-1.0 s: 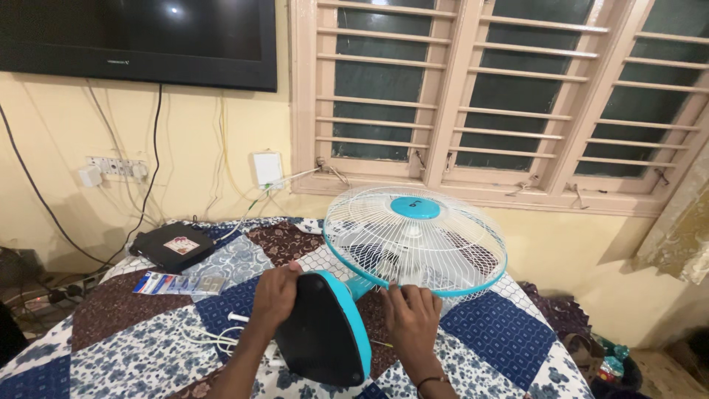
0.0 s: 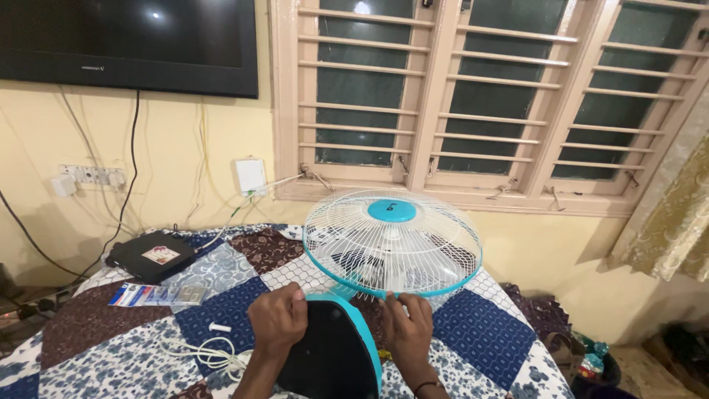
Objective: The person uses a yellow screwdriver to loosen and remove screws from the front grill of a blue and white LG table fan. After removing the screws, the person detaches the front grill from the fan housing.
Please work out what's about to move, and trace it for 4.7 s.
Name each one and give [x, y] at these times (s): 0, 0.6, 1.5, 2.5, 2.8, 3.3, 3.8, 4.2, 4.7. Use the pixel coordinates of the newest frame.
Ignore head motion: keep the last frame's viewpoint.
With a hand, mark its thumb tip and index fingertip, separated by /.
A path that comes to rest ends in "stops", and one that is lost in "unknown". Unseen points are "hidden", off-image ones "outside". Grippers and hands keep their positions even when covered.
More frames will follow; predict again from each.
left hand: [301, 287]/[298, 304] [311, 281]/[300, 296] [344, 297]/[328, 302] [284, 346]/[282, 335] [292, 361]/[290, 343] [288, 361]/[285, 345] [282, 359]/[284, 346] [280, 357]/[282, 348] [278, 366]/[251, 349]
right hand: [383, 304]/[388, 293] [382, 287]/[386, 277] [386, 294]/[393, 286] [387, 301]/[395, 297] [383, 304]/[391, 298] [395, 311]/[395, 290] [401, 316]/[403, 290] [415, 312]/[420, 295] [441, 295]/[456, 301]

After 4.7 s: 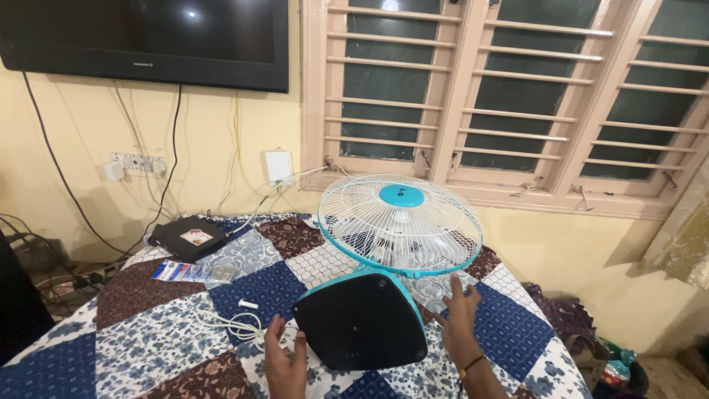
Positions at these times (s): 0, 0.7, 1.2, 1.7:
left hand: [301, 335]/[277, 319] [267, 348]/[261, 334] [295, 346]/[289, 338] [296, 345]/[291, 335]
right hand: [454, 278]/[468, 286] [437, 325]/[425, 320] [433, 351]/[439, 337] [417, 350]/[414, 337]

